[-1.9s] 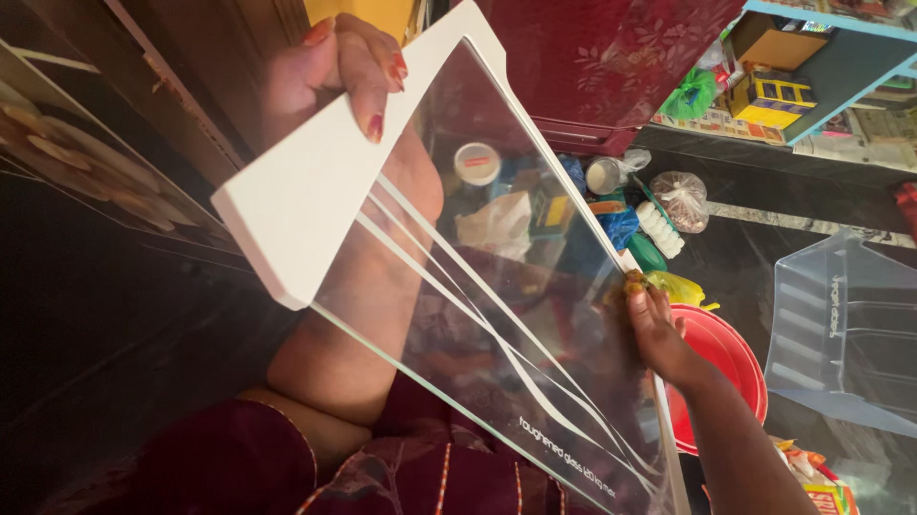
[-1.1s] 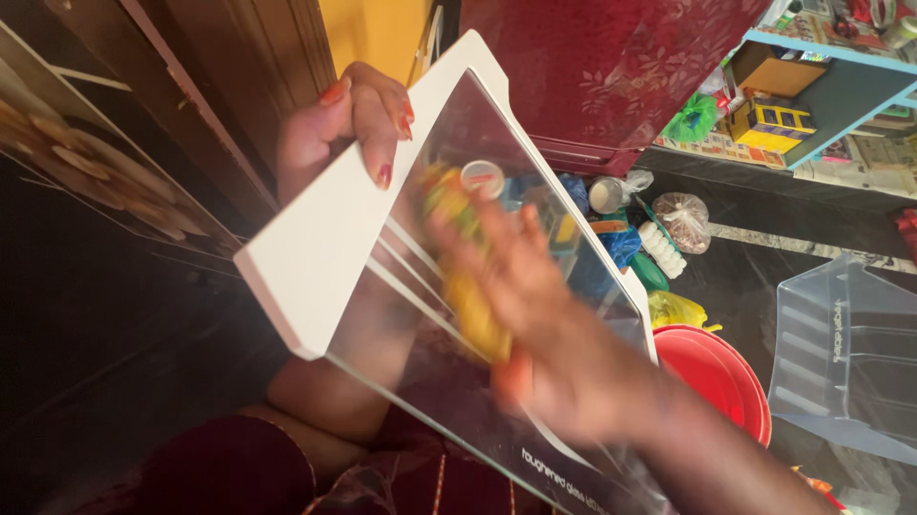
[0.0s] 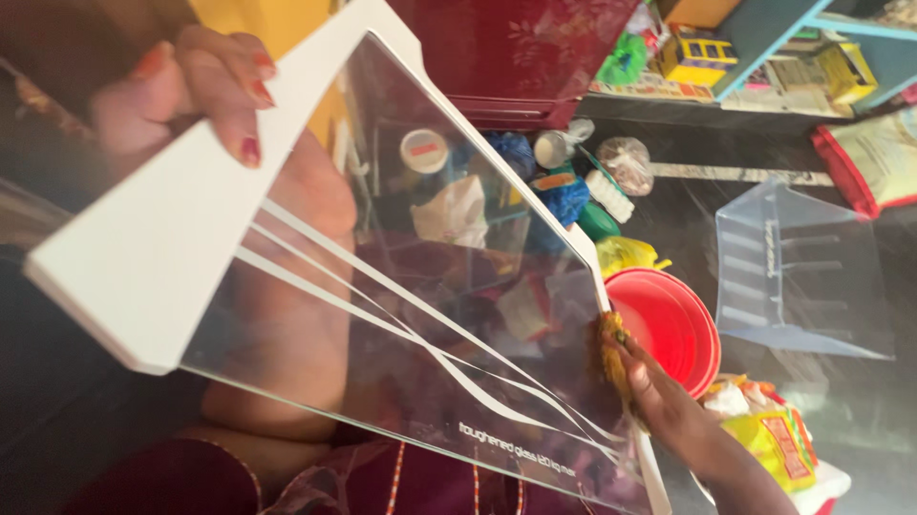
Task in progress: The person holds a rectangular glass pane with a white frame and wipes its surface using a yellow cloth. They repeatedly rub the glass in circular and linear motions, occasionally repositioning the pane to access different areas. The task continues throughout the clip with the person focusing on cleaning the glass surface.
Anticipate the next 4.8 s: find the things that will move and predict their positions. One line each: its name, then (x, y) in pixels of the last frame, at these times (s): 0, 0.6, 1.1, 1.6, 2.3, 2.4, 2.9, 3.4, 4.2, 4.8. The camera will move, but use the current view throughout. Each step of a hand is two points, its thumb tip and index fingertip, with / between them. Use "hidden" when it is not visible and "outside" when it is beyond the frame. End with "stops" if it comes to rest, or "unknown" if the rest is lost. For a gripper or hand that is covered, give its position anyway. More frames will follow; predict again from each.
glass shelf with white frame: (372, 279) (374, 269) (377, 286) (372, 278) (379, 291) (381, 292) (382, 269) (433, 245) (582, 122) (535, 134)
yellow cloth: (615, 360) (640, 447) (588, 364) (564, 339) (430, 377) (454, 389) (606, 387) (657, 370) (784, 340) (749, 219)
left hand: (179, 133)/(187, 85) (165, 122)/(191, 80) (176, 115)/(209, 78) (179, 121)/(218, 89) (156, 114)/(205, 88) (159, 116)/(208, 90) (175, 107)/(229, 86) (186, 39)/(241, 26) outside (246, 103)/(280, 53)
right hand: (639, 367)/(615, 336) (634, 446)/(628, 415) (608, 346)/(597, 299) (603, 363)/(583, 304) (455, 447)/(416, 377) (473, 459)/(442, 428) (636, 433)/(616, 413) (691, 373)/(664, 358) (828, 305)/(794, 297) (788, 164)/(751, 172)

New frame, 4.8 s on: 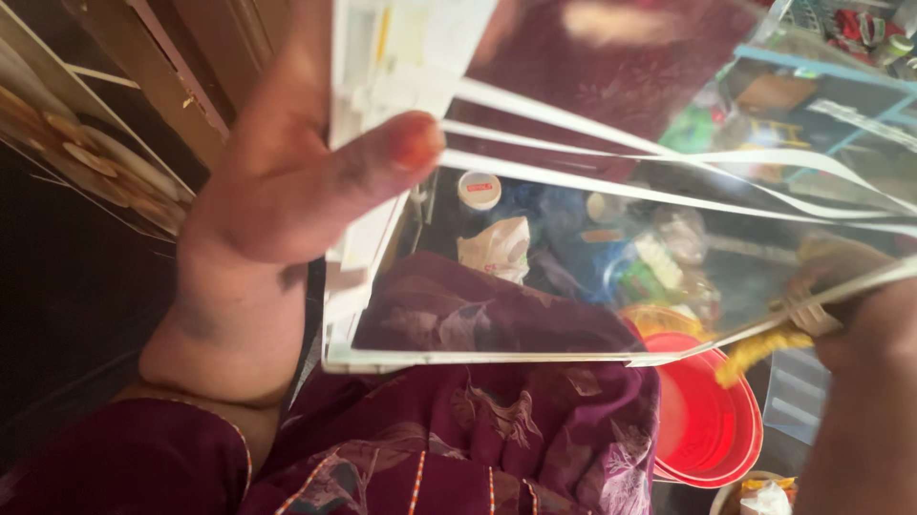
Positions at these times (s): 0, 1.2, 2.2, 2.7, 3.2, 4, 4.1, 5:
glass shelf with white frame: (602, 179) (539, 224) (531, 216) (527, 212) (533, 208) (547, 221) (550, 227) (582, 224)
yellow cloth: (817, 303) (770, 135) (480, 351) (560, 323) (604, 323) (442, 259) (449, 243) (845, 176)
left hand: (387, 104)/(415, 72) (391, 105)/(451, 70) unknown
right hand: (867, 254)/(824, 255) (757, 157)/(794, 117) (470, 422)/(413, 389) (565, 266)/(615, 215) (561, 328)/(611, 285) (438, 293)/(419, 245) (454, 263)/(417, 230) (809, 190)/(859, 164)

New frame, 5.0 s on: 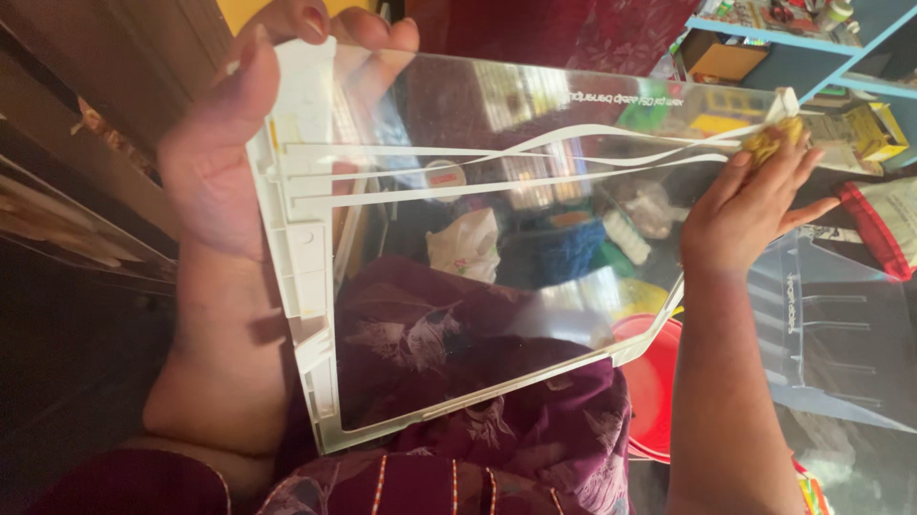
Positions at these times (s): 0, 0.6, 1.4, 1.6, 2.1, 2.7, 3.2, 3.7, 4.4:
glass shelf with white frame: (509, 229) (503, 228) (513, 224) (508, 229) (483, 236) (452, 247) (452, 237) (448, 241) (482, 232)
yellow cloth: (771, 143) (666, 273) (602, 342) (543, 328) (615, 229) (292, 129) (402, 142) (635, 142) (700, 147)
left hand: (242, 64)/(301, 91) (276, 75)/(328, 99) (264, 70)/(316, 90) (257, 61)/(309, 79) (250, 69)/(305, 87) (180, 29)/(311, 50) (194, 43)/(293, 69) (226, 45)/(310, 76) (272, 72)/(312, 58)
right hand: (740, 160)/(783, 130) (654, 281)/(681, 257) (593, 328)/(611, 327) (553, 328)/(562, 290) (592, 254)/(618, 204) (315, 217)/(237, 131) (429, 162)/(388, 104) (643, 166)/(657, 100) (707, 160)/(718, 125)

